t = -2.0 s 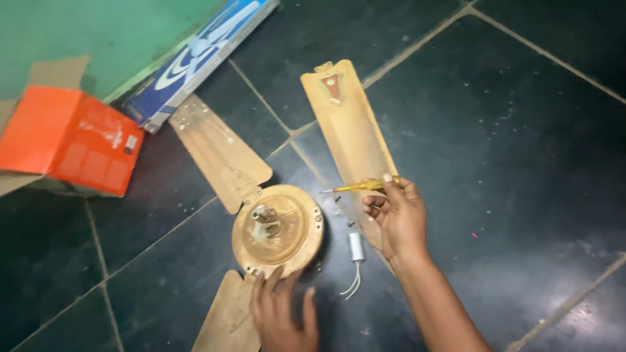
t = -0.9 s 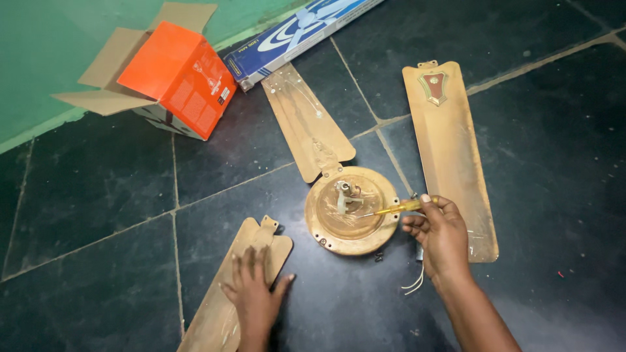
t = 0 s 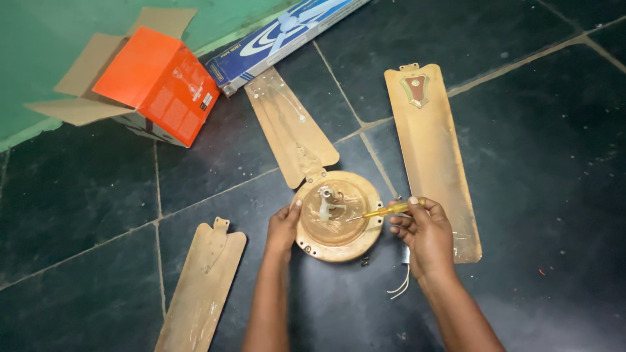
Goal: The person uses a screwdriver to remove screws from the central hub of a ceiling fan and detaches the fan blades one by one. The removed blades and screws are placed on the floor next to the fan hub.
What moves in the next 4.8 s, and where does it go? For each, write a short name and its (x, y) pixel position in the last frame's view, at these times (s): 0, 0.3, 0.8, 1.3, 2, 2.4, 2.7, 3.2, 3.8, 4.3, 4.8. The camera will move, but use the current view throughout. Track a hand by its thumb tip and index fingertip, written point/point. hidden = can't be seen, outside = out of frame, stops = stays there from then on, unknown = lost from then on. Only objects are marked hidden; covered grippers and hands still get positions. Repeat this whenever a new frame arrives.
yellow screwdriver: (393, 208) (396, 207) (396, 208) (396, 212) (394, 222) (399, 217) (409, 210) (405, 204) (416, 196) stops
round ceiling fan hub: (336, 215) (337, 217) (358, 230) (358, 231) (364, 226) (363, 236) (361, 239) (362, 240) (358, 237) (343, 191) (343, 186)
tan fan blade with white spots: (291, 125) (269, 139) (269, 162) (267, 164) (290, 116) (204, 182) (206, 265) (218, 273) (216, 281) (220, 274) (235, 281)
left hand: (299, 202)/(307, 207) (297, 212)/(302, 216) (316, 232)/(319, 235) (271, 196)/(274, 194) (295, 164)/(286, 149) (265, 227)/(248, 219) (269, 283)/(251, 280) (283, 293)/(282, 294) (395, 281)/(346, 241) (385, 223)/(335, 195) (356, 245)/(319, 227)
right hand: (414, 200)/(411, 200) (417, 197)/(415, 198) (417, 198)/(416, 199) (415, 198)/(412, 199) (411, 202)/(407, 204) (416, 201)/(412, 202) (432, 193)/(428, 193) (428, 198)/(428, 192) (445, 189)/(440, 188) (446, 188)/(442, 188) (435, 193)/(438, 190)

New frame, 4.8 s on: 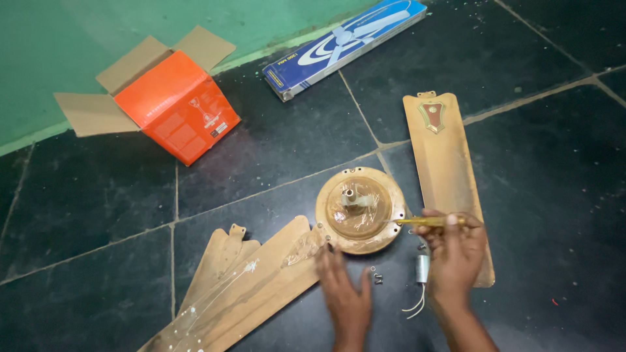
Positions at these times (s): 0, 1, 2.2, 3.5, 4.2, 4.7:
yellow screwdriver: (432, 221) (330, 223) (330, 234) stops
left hand: (369, 265)/(333, 244) (340, 265)/(313, 240) (344, 265)/(320, 239) stops
right hand: (453, 217)/(455, 214) (331, 226)/(335, 215) (328, 237)/(331, 223) (336, 232)/(328, 217) (334, 234)/(332, 216) (328, 236)/(323, 222)

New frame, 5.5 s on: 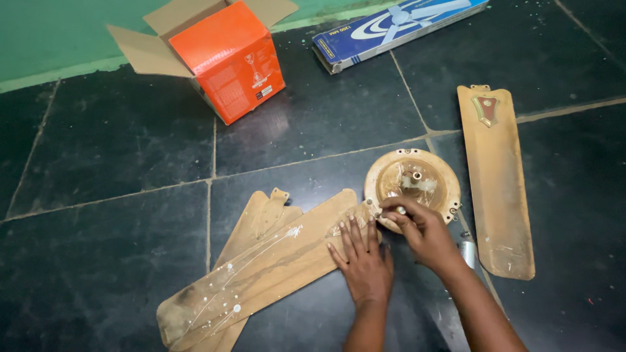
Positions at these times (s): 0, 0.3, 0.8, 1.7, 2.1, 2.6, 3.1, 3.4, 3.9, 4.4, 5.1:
yellow screwdriver: (393, 211) (387, 214) (396, 205) (387, 206) (400, 200) hidden hidden hidden hidden (408, 212) (404, 209)
right hand: (392, 214)/(384, 203) (392, 221)/(382, 196) (404, 206)/(401, 192) (392, 207)/(387, 188) (399, 202)/(404, 194) (393, 206)/(395, 206) (381, 209)/(384, 206) (378, 212)/(384, 209) (393, 216)/(393, 204) (416, 219)/(415, 202) (410, 217)/(415, 200)

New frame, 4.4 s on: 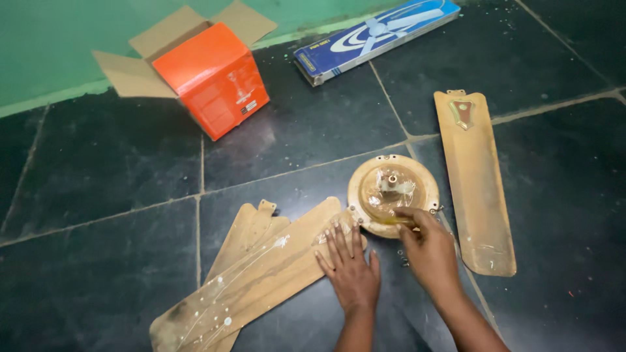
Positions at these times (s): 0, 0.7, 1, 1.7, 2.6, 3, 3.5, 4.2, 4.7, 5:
right hand: (403, 228)/(402, 211) (397, 226)/(401, 209) (395, 228)/(399, 208) (398, 230)/(400, 209) (398, 230)/(393, 211) (393, 232)/(395, 212) (392, 233)/(395, 214) (397, 229)/(394, 206) (392, 229)/(394, 208) (393, 231)/(387, 211)

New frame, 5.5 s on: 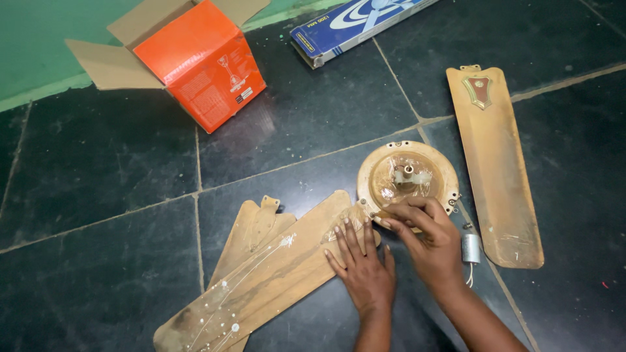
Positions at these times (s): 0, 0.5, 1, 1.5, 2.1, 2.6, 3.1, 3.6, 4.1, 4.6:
yellow screwdriver: (385, 214) (400, 204) (375, 223) (358, 203) (361, 196) (363, 195) (364, 198) (361, 197) (367, 201) (361, 201)
left hand: (386, 247)/(364, 219) (382, 248)/(358, 222) (377, 228)/(376, 190) (362, 204)/(349, 178) (366, 197)/(358, 182) (363, 191)/(357, 169) (369, 203)/(369, 174) (372, 192)/(363, 175) (363, 207)/(372, 190) (363, 204)/(356, 192)
right hand: (390, 221)/(388, 205) (403, 211)/(403, 190) (385, 224)/(384, 207) (406, 205)/(402, 192) (400, 218)/(393, 203) stops

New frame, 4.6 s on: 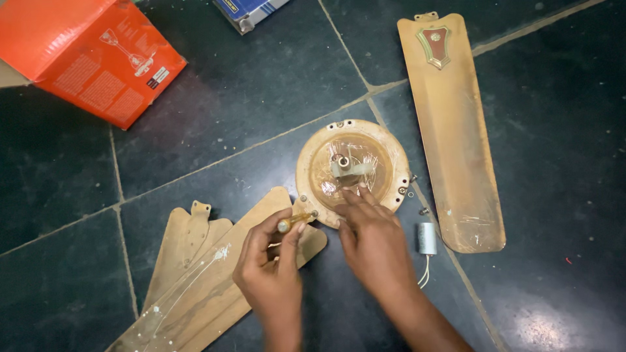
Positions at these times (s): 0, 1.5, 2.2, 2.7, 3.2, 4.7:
yellow screwdriver: (293, 222) (295, 218) (301, 220) (298, 213) (293, 216) (319, 226)
left hand: (296, 226)/(286, 211) (291, 220)/(290, 200) (308, 223)/(290, 225) (292, 220)/(289, 197) (300, 214)/(271, 215) (331, 227)/(322, 214)
right hand: (344, 224)/(339, 208) (343, 226)/(338, 209) (342, 226)/(337, 206) (342, 223)/(337, 205) (343, 221)/(339, 205) (327, 233)/(327, 209)

